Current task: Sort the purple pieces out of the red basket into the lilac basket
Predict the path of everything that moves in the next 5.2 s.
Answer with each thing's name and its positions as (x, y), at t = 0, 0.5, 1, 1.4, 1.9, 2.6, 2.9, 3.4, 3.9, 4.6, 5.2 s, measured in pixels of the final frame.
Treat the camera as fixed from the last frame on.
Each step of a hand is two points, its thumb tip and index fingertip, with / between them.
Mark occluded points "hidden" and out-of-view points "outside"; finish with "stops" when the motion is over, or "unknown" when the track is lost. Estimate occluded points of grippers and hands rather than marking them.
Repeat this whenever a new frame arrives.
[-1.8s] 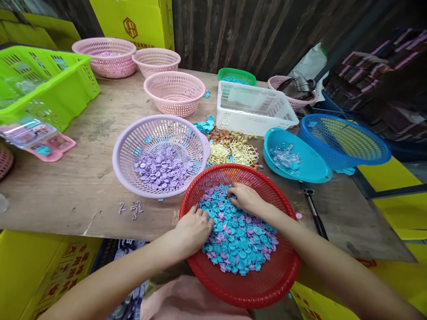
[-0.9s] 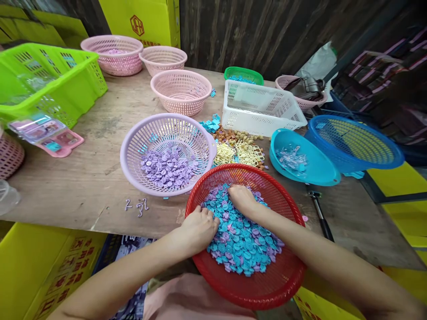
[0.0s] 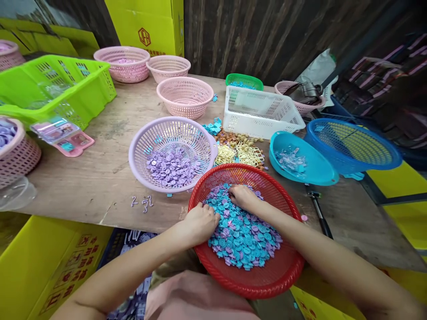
left hand: (216, 222)/(214, 221) (228, 209)/(233, 205) (236, 206)/(238, 203) (225, 214)/(225, 210) (233, 210)/(235, 208) (245, 217)/(243, 215) (259, 202)/(248, 206) (242, 214)/(240, 215) (236, 215)/(238, 215) (255, 209)/(254, 209) (250, 224)/(247, 223)
right hand: (234, 195)/(232, 197) (242, 194)/(240, 196) (269, 212)/(266, 216) (313, 237)/(304, 234) (260, 217)/(255, 215) (255, 218)/(253, 215) (249, 219)/(248, 211) (250, 214)/(251, 215) (277, 196)/(271, 205) (253, 215)/(255, 213) (262, 207)/(256, 204)

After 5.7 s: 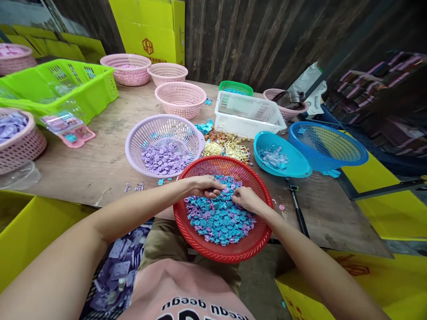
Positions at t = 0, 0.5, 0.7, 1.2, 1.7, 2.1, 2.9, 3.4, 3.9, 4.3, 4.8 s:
handful of purple pieces: (212, 190) (217, 189) (213, 186) hidden hidden hidden (164, 145) hidden hidden hidden hidden
handful of purple pieces: hidden (237, 185) (241, 188) (250, 197) (240, 205) (233, 211) (184, 151) hidden hidden hidden hidden
left hand: (228, 188)/(219, 190) (225, 182)/(230, 186) (220, 176)/(223, 178) (204, 207)/(205, 206) (201, 208)/(200, 208) (205, 208)/(205, 209) (173, 136)/(172, 135) (193, 190)/(198, 192) (193, 195)/(194, 199) (196, 196)/(202, 192) (204, 194)/(207, 196)
right hand: (233, 198)/(235, 201) (238, 188)/(236, 194) (239, 205)/(240, 204) (244, 189)/(247, 200) (217, 211)/(215, 206) (223, 202)/(225, 207) (178, 145)/(176, 140) (217, 209)/(211, 208) (215, 214)/(210, 214) (224, 204)/(222, 205) (212, 212)/(210, 214)

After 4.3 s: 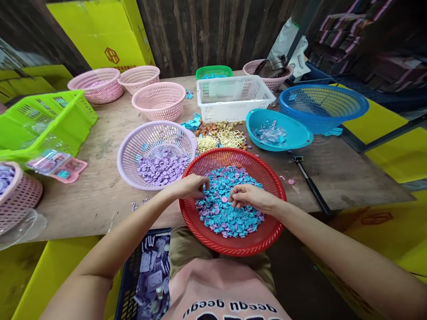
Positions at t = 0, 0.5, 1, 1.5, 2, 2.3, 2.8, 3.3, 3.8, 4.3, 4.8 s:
handful of purple pieces: hidden hidden hidden (209, 197) (211, 200) (212, 201) (214, 204) (208, 198) (202, 192) (196, 186) hidden
handful of purple pieces: hidden hidden hidden (234, 221) (239, 214) (242, 209) (248, 202) (249, 206) (251, 209) hidden hidden
left hand: (203, 197)/(208, 191) (210, 194)/(214, 194) (214, 212)/(214, 209) (219, 193)/(216, 196) (214, 221)/(215, 222) (213, 227)/(214, 224) (220, 204)/(222, 205) (218, 195)/(215, 202) (205, 213)/(204, 210) (204, 181)/(203, 183) (210, 190)/(205, 197)
right hand: (233, 197)/(231, 199) (223, 208)/(222, 211) (228, 222)/(227, 222) (233, 220)/(235, 224) (227, 225)/(228, 224) (230, 225)/(229, 227) (243, 194)/(238, 200) (227, 228)/(227, 230) (240, 199)/(240, 208) (226, 195)/(222, 193) (218, 192)/(219, 193)

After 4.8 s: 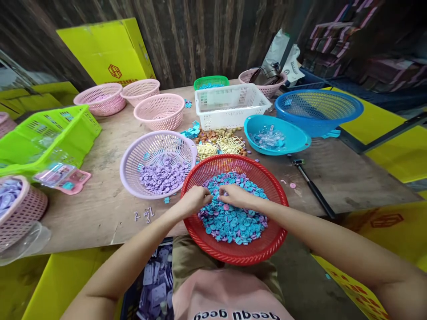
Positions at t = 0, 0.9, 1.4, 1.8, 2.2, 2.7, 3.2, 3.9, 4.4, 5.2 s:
handful of purple pieces: hidden hidden hidden hidden (199, 171) (167, 154) hidden hidden hidden hidden
left hand: (211, 197)/(207, 204) (204, 200)/(204, 204) (217, 203)/(214, 204) (216, 201)/(218, 199) (185, 168)/(190, 174) (160, 159)/(156, 155) (125, 172)/(124, 173) (110, 193)/(111, 191) (113, 197)/(107, 189) (217, 214)/(225, 201)
right hand: (219, 199)/(221, 199) (228, 194)/(230, 196) (222, 199)/(218, 198) (220, 196)/(225, 199) (198, 171)/(206, 174) (165, 155)/(166, 157) (204, 167)/(201, 165) (239, 190)/(236, 192) (224, 186)/(221, 187) (239, 189)/(242, 184)

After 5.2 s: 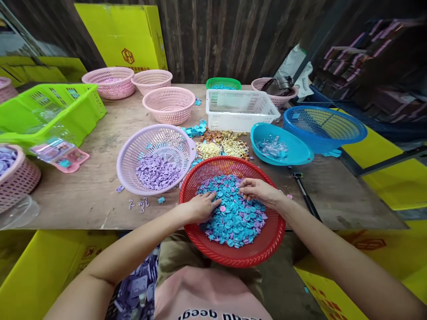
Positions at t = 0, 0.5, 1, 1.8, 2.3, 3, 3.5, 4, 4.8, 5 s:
left hand: (213, 214)/(222, 201) (226, 189)/(233, 193) unknown
right hand: (239, 191)/(242, 188) (230, 196)/(226, 194) (239, 211)/(233, 209) (226, 220)/(222, 222) (225, 211)/(223, 212) (261, 212)/(255, 213) (256, 211)/(253, 211) (279, 203)/(272, 206) (264, 202)/(260, 206) (270, 196)/(264, 200)

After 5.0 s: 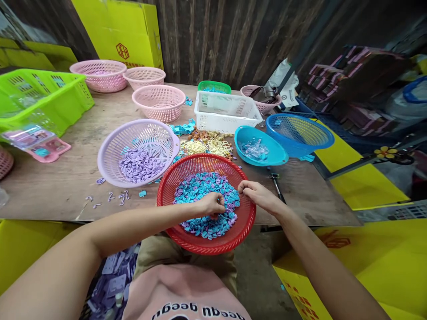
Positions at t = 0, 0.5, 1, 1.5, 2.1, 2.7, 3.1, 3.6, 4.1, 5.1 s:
handful of purple pieces: hidden hidden hidden hidden (227, 207) (206, 193) (183, 190) (142, 156) hidden hidden
handful of purple pieces: hidden hidden hidden (250, 187) (249, 192) (215, 179) (193, 170) (166, 160) hidden hidden
left hand: (226, 212)/(225, 208) (228, 210)/(231, 210) (223, 187)/(224, 191) (230, 219)/(230, 222) (232, 217)/(228, 214) (214, 186)/(215, 189) (190, 185)/(193, 181) (146, 149)/(150, 145) (162, 195)/(163, 196) (171, 188)/(172, 179)
right hand: (244, 191)/(239, 195) (242, 194)/(240, 197) (234, 211)/(235, 213) (249, 179)/(249, 186) (244, 181)/(246, 187) (217, 187)/(214, 183) (213, 213)/(211, 212) (160, 155)/(161, 157) (243, 180)/(248, 177) (238, 178)/(234, 172)

